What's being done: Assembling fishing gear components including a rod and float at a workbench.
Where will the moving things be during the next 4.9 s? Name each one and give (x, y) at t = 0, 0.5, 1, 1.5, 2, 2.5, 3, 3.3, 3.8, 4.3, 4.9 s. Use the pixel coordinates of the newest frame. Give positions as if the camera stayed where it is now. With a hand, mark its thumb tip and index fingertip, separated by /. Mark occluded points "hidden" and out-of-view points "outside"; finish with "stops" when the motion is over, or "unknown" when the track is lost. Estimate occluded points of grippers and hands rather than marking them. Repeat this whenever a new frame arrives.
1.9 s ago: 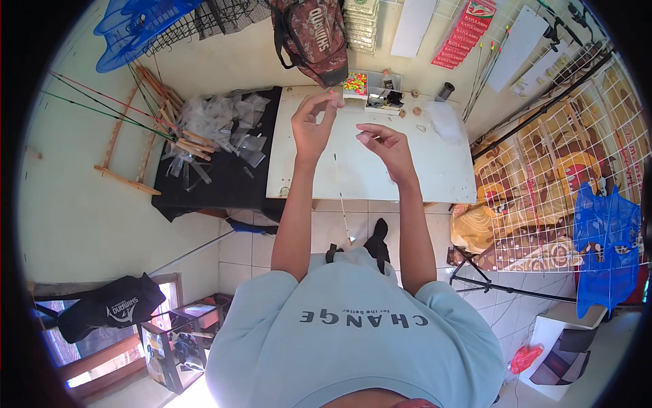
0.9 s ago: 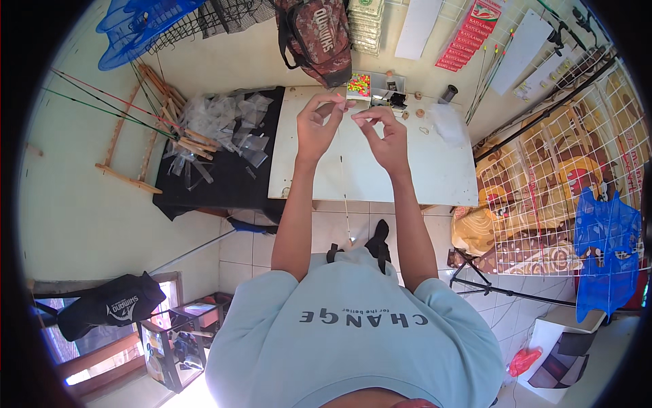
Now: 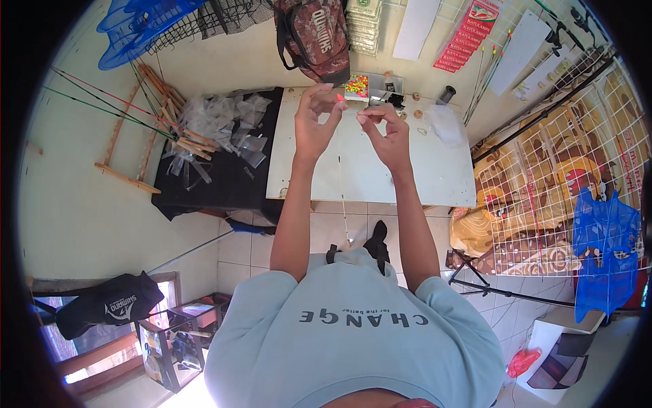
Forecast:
left hand: (341, 105)/(335, 91) (341, 105)/(339, 93) (348, 108)/(351, 98) (349, 112)/(352, 104) (344, 109)/(346, 103) (344, 108)/(345, 102) (346, 107)/(343, 100) (342, 107)/(339, 103) (345, 107)/(343, 103) (346, 109)/(345, 103) (343, 105)/(340, 101)
right hand: (360, 121)/(361, 115) (358, 122)/(362, 115) (359, 116)/(363, 111) (359, 118)/(361, 109) (360, 110)/(361, 109) (352, 112)/(356, 102) (355, 107)/(358, 98) (352, 115)/(354, 103) (363, 106)/(363, 93) (360, 105)/(360, 97) (361, 107)/(359, 99)

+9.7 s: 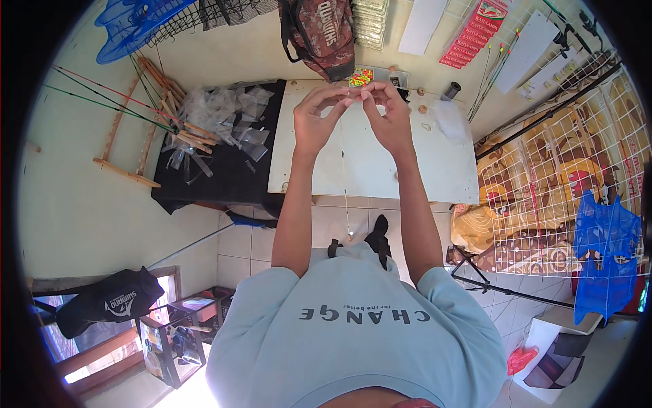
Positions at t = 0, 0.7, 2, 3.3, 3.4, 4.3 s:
left hand: (347, 101)/(347, 90) (342, 99)/(345, 90) (347, 106)/(343, 88) (346, 99)/(324, 81) (349, 105)/(323, 83) (357, 127)/(350, 115)
right hand: (362, 96)/(364, 92) (379, 108)/(379, 107) (379, 116)/(379, 119) (365, 122)/(363, 118) stops

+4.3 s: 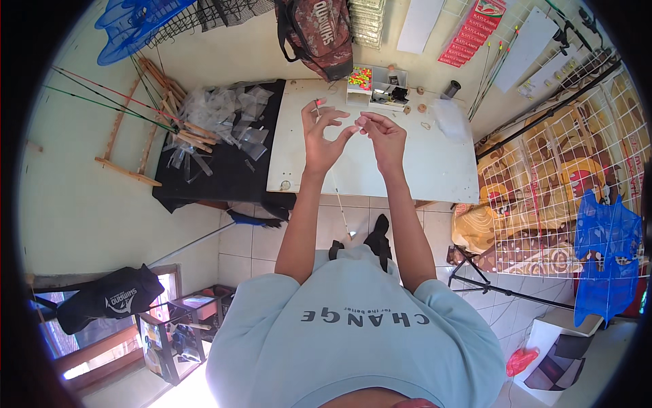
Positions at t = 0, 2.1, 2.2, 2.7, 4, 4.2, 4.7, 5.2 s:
thin white fishing rod with red tip: (332, 171) (343, 168) (344, 168) stops
left hand: (352, 125)/(346, 114) (342, 115)/(335, 108) (348, 116)/(343, 109) (350, 117)/(347, 110) (350, 119)/(348, 107) (350, 117)/(347, 103) (346, 110)/(349, 102) (346, 111)/(347, 108)
right hand: (363, 120)/(362, 114) (360, 106)/(363, 106) (359, 105)/(363, 105) (359, 103)/(364, 102) (359, 108)/(362, 103) stops

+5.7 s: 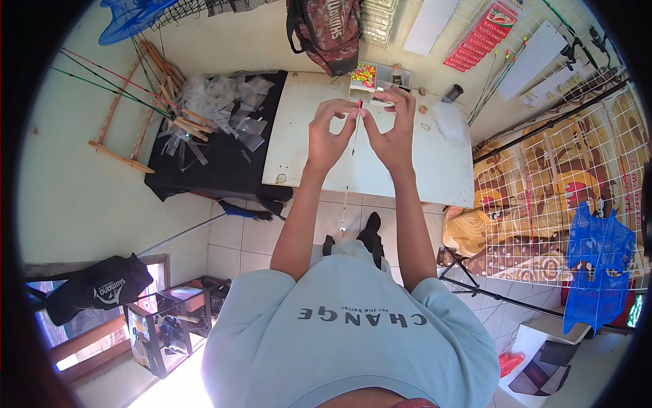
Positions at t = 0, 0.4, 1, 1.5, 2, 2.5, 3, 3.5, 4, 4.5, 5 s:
left hand: (355, 115)/(353, 109) (355, 129)/(356, 122) (351, 129)/(348, 115) (350, 134)/(349, 122) (347, 138)/(348, 131) (345, 143)/(345, 132) (345, 146)/(344, 139) (343, 147)/(340, 141) (348, 148)/(344, 143) stops
right hand: (366, 110)/(375, 99) (360, 121)/(362, 117) (360, 131)/(359, 128) (356, 141)/(355, 139) (354, 144)/(354, 142) (354, 146)/(353, 142) (358, 143)/(357, 139) (355, 143)/(353, 137) (356, 146)/(355, 140) (362, 142)/(360, 137) (362, 141)/(359, 128)

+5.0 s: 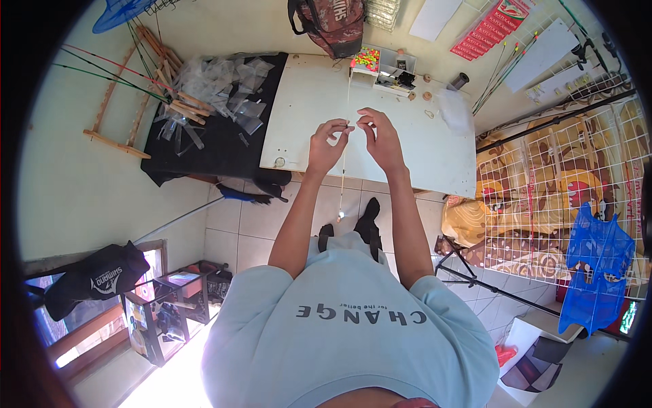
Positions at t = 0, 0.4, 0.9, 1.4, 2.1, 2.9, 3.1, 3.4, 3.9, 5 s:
right hand: (364, 126)/(361, 113) (363, 128)/(359, 115) (360, 126)/(361, 115) (357, 127)/(359, 118) (353, 129)/(356, 121) (350, 134)/(351, 127) (349, 136)/(350, 126) (347, 137)/(347, 127) (354, 136)/(353, 131) (357, 132)/(359, 129)

